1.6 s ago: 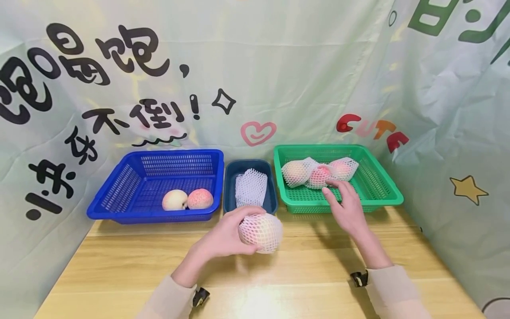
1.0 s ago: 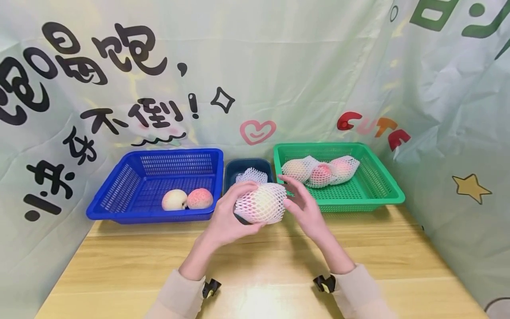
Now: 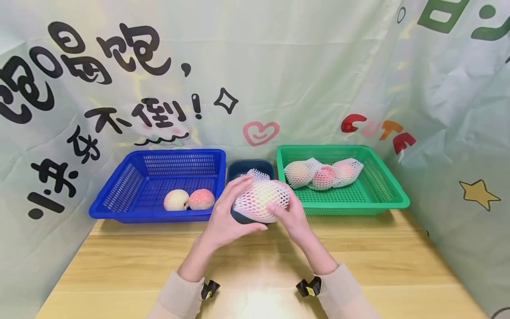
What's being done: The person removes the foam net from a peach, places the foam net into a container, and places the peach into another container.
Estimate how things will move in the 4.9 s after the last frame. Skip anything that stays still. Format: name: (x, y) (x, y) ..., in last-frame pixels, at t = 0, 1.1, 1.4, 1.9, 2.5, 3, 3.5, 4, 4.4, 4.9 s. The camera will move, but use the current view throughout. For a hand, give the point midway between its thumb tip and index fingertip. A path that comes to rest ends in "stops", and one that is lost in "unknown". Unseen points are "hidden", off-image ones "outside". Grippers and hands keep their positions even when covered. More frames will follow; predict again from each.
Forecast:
yellow peach: (264, 199) (272, 195) (267, 197) (263, 200) (257, 198) (250, 196) (236, 190) (197, 181) (170, 180) (154, 183)
white foam net: (261, 200) (267, 197) (263, 200) (260, 203) (262, 199) (269, 197) (274, 190) (268, 181) (258, 185) (247, 195)
left hand: (263, 204) (252, 201) (257, 204) (260, 207) (256, 204) (251, 199) (237, 191) (198, 183) (170, 180) (157, 182)
right hand: (274, 194) (282, 189) (277, 192) (270, 195) (275, 192) (280, 191) (289, 182) (282, 177) (272, 176) (260, 182)

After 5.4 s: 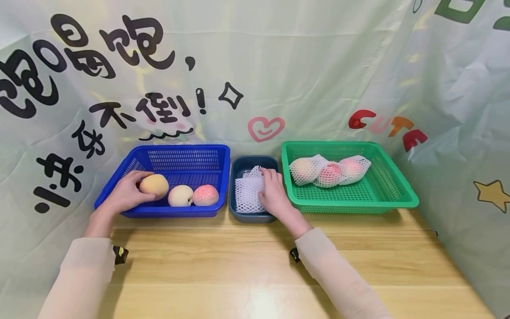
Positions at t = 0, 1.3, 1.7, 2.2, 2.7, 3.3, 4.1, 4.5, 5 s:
left hand: (158, 185) (161, 191) (161, 186) (152, 171) (168, 179) (199, 208) (202, 211) stops
right hand: (264, 180) (255, 199) (254, 194) (261, 184) (284, 173) (323, 164) (333, 166) (330, 169) (329, 172)

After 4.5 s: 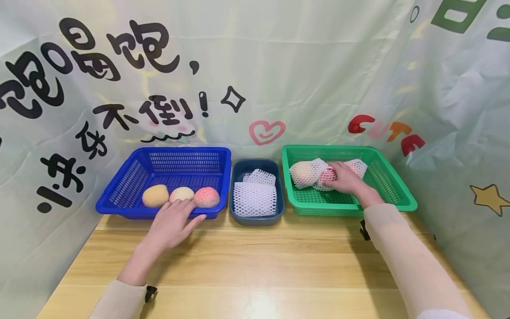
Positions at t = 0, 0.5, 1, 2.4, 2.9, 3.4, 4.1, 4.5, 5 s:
pink peach: (328, 178) (327, 179) (327, 179) (340, 169) (326, 172) (299, 197) (273, 235) (269, 247) (265, 247)
white foam net: (326, 178) (325, 178) (325, 178) (334, 167) (319, 170) (293, 195) (265, 235) (261, 248) (260, 248)
right hand: (330, 173) (328, 175) (329, 176) (342, 167) (330, 169) (303, 195) (273, 235) (270, 247) (267, 245)

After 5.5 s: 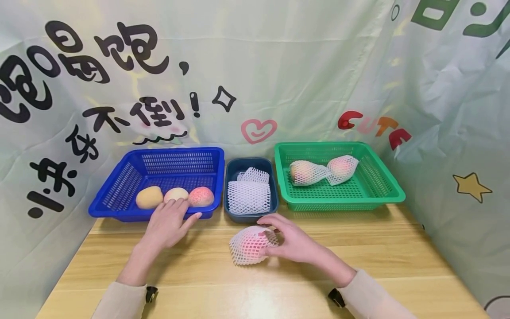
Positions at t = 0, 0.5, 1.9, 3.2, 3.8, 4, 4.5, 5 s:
white foam net: (253, 245) (254, 245) (254, 245) (254, 245) (258, 244) stops
left hand: (198, 212) (197, 212) (198, 211) (253, 239) (265, 247) stops
right hand: (263, 238) (281, 217) (323, 203) stops

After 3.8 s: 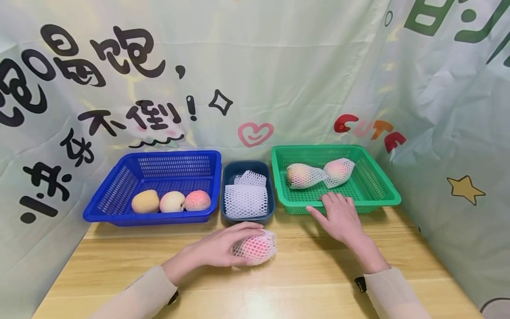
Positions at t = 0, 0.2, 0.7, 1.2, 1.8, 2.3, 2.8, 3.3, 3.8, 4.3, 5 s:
pink peach: (255, 247) (258, 248) (260, 249) (258, 246) (250, 211) (247, 205) (252, 207) (260, 200) (272, 189) (267, 192) (258, 196)
white foam net: (255, 247) (258, 248) (260, 249) (259, 245) (251, 209) (249, 203) (253, 205) (257, 200) (265, 190) (263, 192) (255, 198)
left hand: (262, 250) (265, 251) (267, 254) (264, 251) (256, 215) (254, 210) (260, 212) (260, 204) (234, 190) (243, 201) (253, 205)
right hand: (319, 206) (319, 206) (319, 205) (318, 205) (313, 185) (267, 193) (255, 200) (264, 193) (281, 184) (276, 187) (266, 191)

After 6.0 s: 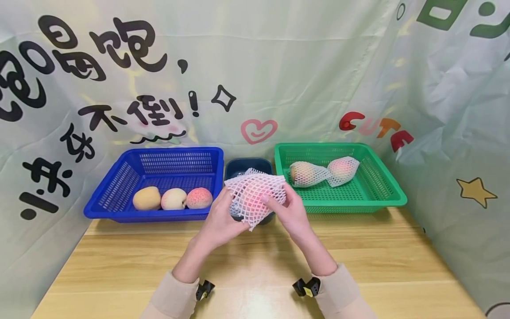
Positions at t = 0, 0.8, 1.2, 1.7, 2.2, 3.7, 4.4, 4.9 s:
pink peach: (257, 197) (253, 196) (251, 193) (245, 192) (240, 189) (147, 171) (144, 173) (145, 177)
white foam net: (256, 198) (258, 195) (259, 193) (261, 191) (265, 190) (245, 195) (242, 197) (240, 197)
left hand: (252, 205) (246, 201) (247, 199) (243, 195) (240, 192) (148, 172) (143, 169) (144, 174)
right hand: (269, 190) (276, 187) (279, 187) (282, 187) (286, 184) (266, 184) (259, 190) (249, 194)

